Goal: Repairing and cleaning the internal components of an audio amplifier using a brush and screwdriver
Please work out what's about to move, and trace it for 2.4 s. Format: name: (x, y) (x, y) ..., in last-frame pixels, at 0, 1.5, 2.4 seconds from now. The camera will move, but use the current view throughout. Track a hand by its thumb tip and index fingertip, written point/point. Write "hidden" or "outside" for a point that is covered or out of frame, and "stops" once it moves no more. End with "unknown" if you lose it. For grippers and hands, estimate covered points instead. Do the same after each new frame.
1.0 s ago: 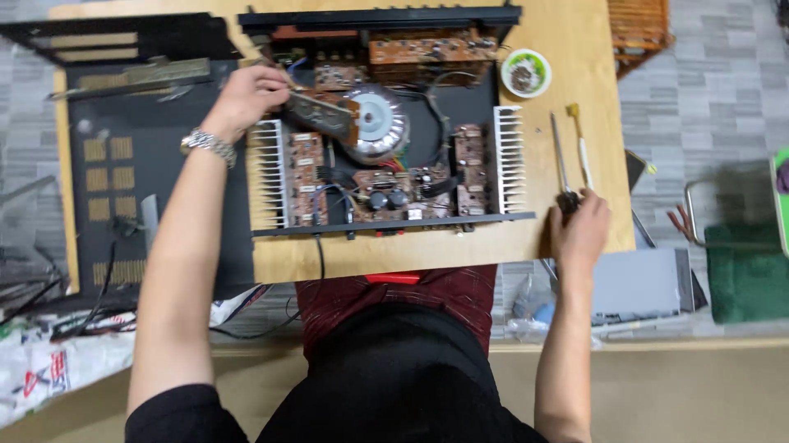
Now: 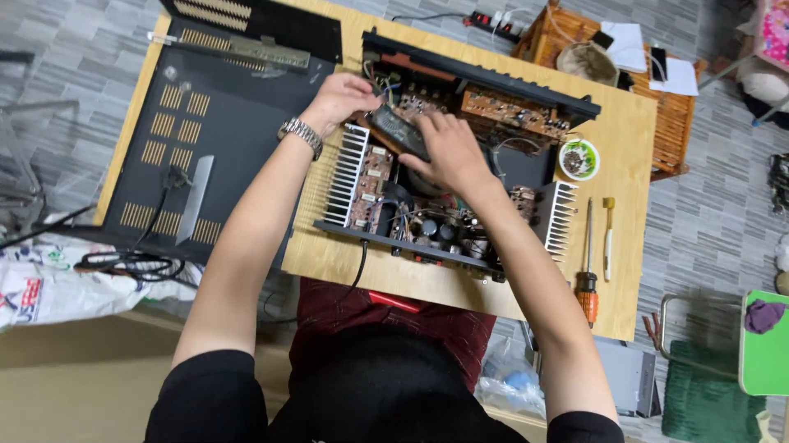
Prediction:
circuit board with glass display: (397, 132) (399, 115) (390, 115)
left hand: (381, 105)/(373, 93) (359, 87)/(362, 82) (358, 93)/(358, 88)
right hand: (398, 160)/(414, 117) (401, 136)/(419, 106) (395, 140)/(409, 111)

